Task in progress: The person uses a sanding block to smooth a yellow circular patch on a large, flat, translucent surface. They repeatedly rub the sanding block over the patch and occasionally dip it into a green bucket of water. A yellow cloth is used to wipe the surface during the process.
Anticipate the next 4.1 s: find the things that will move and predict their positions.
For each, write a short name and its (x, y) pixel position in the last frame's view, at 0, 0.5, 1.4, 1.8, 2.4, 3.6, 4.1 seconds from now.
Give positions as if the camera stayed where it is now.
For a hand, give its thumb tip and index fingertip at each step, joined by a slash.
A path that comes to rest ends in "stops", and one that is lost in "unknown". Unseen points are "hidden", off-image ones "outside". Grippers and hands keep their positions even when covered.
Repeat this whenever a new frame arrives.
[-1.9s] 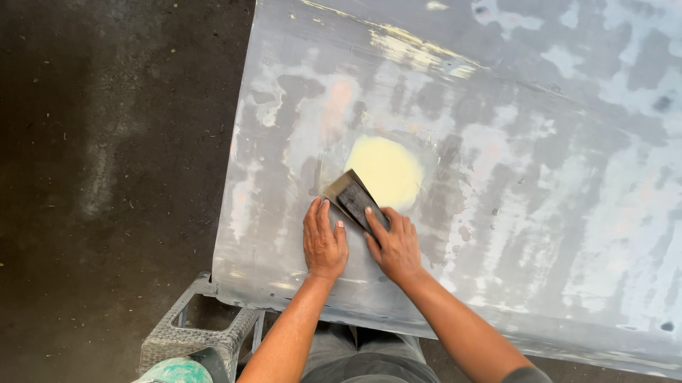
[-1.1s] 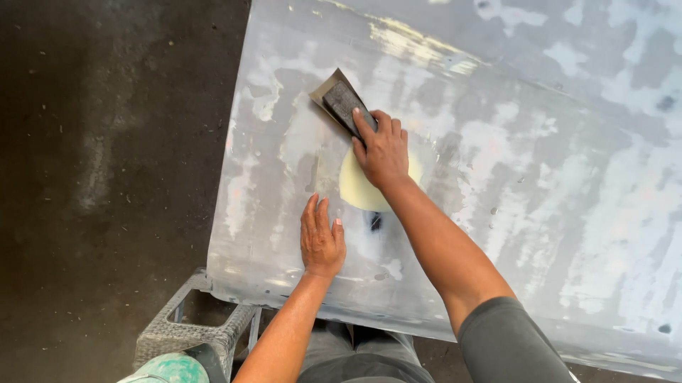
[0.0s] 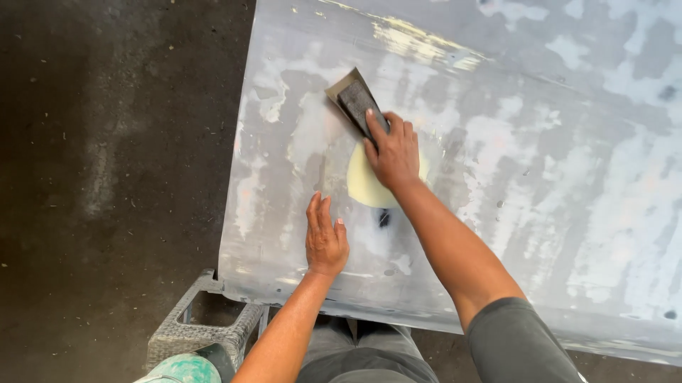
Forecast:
sanding block with sandpaper: (364, 112) (342, 173) (381, 224) (346, 188) (351, 218) (223, 346) outside
left hand: (338, 219)/(327, 195) (333, 212)/(313, 193) (328, 221)/(310, 204) (331, 219)/(309, 201) (333, 222)/(311, 203) (245, 337)/(245, 311) outside
right hand: (368, 144)/(369, 115) (351, 195)/(343, 171) (397, 245)/(387, 223) (362, 212)/(350, 189) (364, 242)/(356, 217) (256, 360)/(234, 342) outside

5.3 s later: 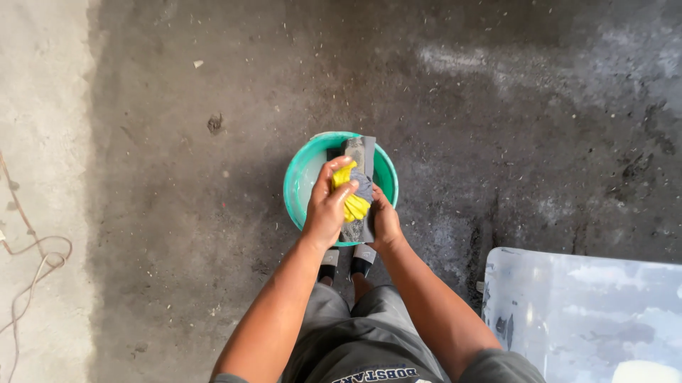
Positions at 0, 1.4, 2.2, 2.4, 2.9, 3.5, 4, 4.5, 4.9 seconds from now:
sanding block with sandpaper: (359, 186) (374, 208) (367, 206) (359, 211) (363, 193) (416, 207) (589, 334) outside (650, 376)
yellow and gray cloth: (353, 191) (365, 167) (351, 196) (354, 191) (373, 197) (414, 185) (652, 342) outside (655, 300)
left hand: (353, 182)/(351, 162) (376, 163)/(361, 162) (360, 211)/(350, 210) (368, 193)/(359, 194) (379, 199)/(369, 192) (429, 191)/(408, 167) (646, 336)/(629, 324) outside (622, 302)/(649, 293)
right hand: (373, 191)/(364, 177) (383, 195)/(367, 198) (374, 197)/(361, 198) (369, 199)/(356, 203) (376, 195)/(362, 202) (426, 206)/(425, 194) (600, 338)/(607, 333) outside (628, 372)/(655, 379)

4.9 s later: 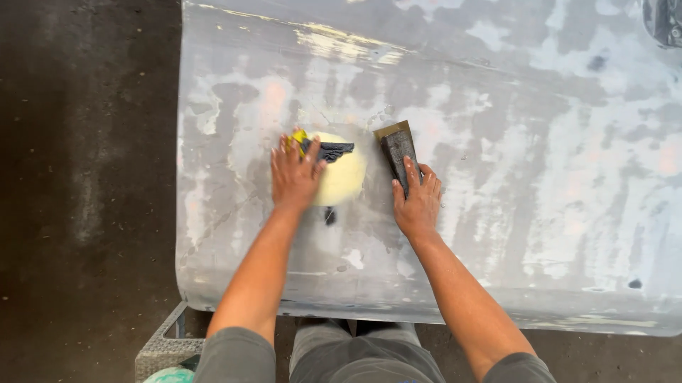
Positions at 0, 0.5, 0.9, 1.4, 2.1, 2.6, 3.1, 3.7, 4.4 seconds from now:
sanding block with sandpaper: (403, 162) (417, 159) (415, 162) (347, 148) (326, 217) (315, 212) (312, 208) (333, 229) (338, 142)
yellow and gray cloth: (318, 148) (348, 198) (354, 170) (240, 184) (251, 199) stops
left hand: (326, 166)/(317, 137) (344, 209)/(351, 190) (379, 187)/(378, 168) (262, 188)/(250, 172) (275, 208)/(265, 189) stops
right hand: (396, 184)/(407, 159) (404, 182)/(422, 156) (404, 185)/(420, 158) (346, 176)/(349, 146) (332, 240)/(326, 213) (322, 237)/(314, 211) (316, 230)/(311, 204) (336, 248)/(331, 222) (338, 166)/(340, 136)

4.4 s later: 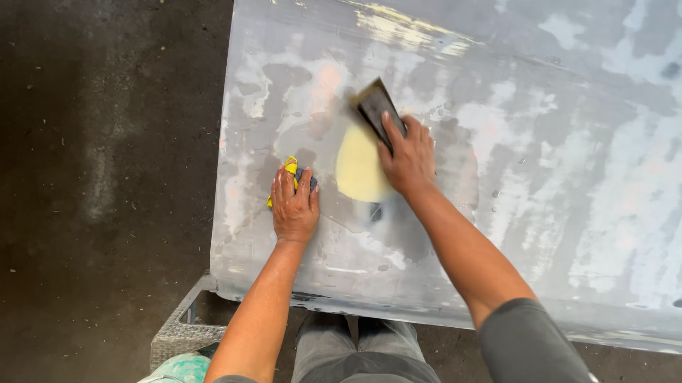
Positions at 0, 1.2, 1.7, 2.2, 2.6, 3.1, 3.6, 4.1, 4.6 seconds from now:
sanding block with sandpaper: (384, 120) (353, 205) (353, 204) (354, 214) (347, 185) (329, 182) (358, 219) (392, 184) (405, 199)
yellow and gray cloth: (293, 179) (298, 179) (286, 177) (286, 176) (281, 174) (290, 178) (292, 166) (336, 179) (337, 178)
left hand: (315, 189)/(307, 168) (312, 196)/(299, 168) (302, 190)/(281, 166) (303, 189)/(282, 166) (297, 186)/(277, 164) (308, 194)/(285, 167) (315, 177)/(296, 153) (347, 199)/(341, 167) (342, 197)/(335, 166)
right hand: (381, 145)/(386, 114) (358, 223)/(351, 197) (362, 228)/(349, 203) (372, 226)/(354, 206) (353, 216)/(349, 186) (338, 209)/(329, 180) (371, 234)/(361, 210) (402, 211)/(395, 184) (405, 221)/(403, 195)

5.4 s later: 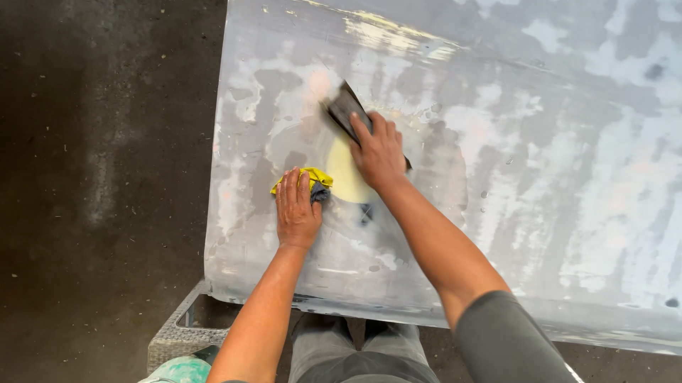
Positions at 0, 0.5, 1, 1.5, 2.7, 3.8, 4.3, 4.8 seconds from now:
sanding block with sandpaper: (357, 121) (349, 132) (364, 181) (373, 214) (359, 204) (392, 233) stops
yellow and gray cloth: (306, 184) (306, 183) (297, 182) (296, 182) (283, 177) stops
left hand: (314, 203)/(304, 172) (315, 203)/(303, 171) (306, 200)/(290, 171) (305, 200)/(289, 171) (295, 193)/(278, 166) (296, 193)/(278, 165) (296, 194)/(281, 167) (298, 196)/(284, 169)
right hand: (353, 144)/(355, 115) (347, 157)/(346, 128) (364, 199)/(361, 175) (375, 236)/(371, 212) (363, 222)/(353, 199) (398, 253)/(389, 231) (398, 255)/(388, 232) (396, 259)/(388, 237)

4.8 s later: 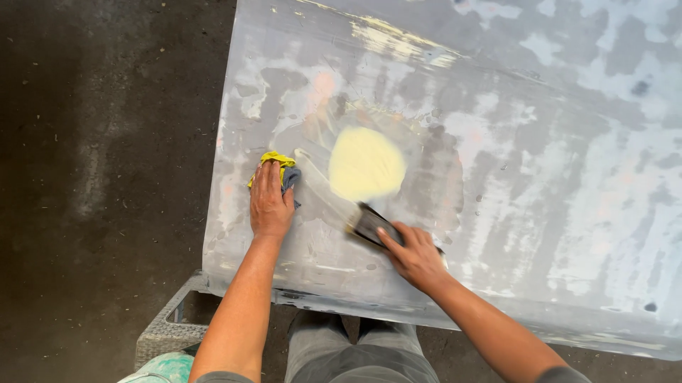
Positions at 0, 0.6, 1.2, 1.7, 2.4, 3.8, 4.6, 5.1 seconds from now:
sanding block with sandpaper: (382, 231) (362, 229) (367, 227) (358, 210) (381, 238) (388, 143) (393, 123) (383, 120)
yellow and gray cloth: (277, 172) (276, 171) (277, 172) (278, 171) (281, 172) (282, 173) (297, 172) (300, 176)
left hand: (288, 190)/(274, 162) (290, 189)/(275, 162) (290, 191)/(273, 165) (290, 191)/(275, 164) (294, 192)/(279, 164) (296, 194)/(280, 167) (310, 194)/(300, 166) (313, 198)/(304, 169)
right hand: (387, 251)/(379, 230) (368, 250)/(359, 229) (372, 251)/(367, 227) (362, 231)/(354, 207) (383, 256)/(376, 234) (385, 166)/(391, 140) (386, 148)/(394, 116) (374, 143)/(385, 111)

